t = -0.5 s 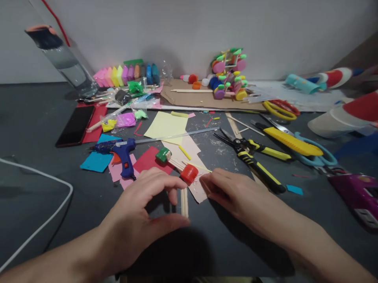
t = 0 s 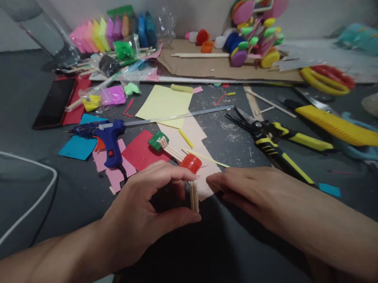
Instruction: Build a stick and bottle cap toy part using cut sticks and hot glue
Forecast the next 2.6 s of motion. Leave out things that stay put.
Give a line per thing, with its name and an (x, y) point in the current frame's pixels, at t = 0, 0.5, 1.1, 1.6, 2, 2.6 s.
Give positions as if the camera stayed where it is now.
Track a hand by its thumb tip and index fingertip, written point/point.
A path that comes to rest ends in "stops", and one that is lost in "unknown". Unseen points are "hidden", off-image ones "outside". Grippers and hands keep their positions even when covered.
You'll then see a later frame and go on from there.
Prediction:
bundle of short wooden sticks: (194, 196) (198, 196) (215, 184) (212, 184) stops
single short wooden stick: (214, 188) (219, 189) (227, 183) (223, 179) (220, 178) (218, 179)
left hand: (196, 209)/(197, 182) (194, 202)/(201, 186) (215, 190)/(212, 179) (205, 192)/(208, 193) (208, 188)/(209, 193) (210, 191)/(210, 188)
right hand: (226, 191)/(214, 193) (226, 192)/(217, 192) (225, 186)/(223, 183) (227, 180)/(225, 185) (227, 183)/(227, 188) (222, 180)/(225, 188)

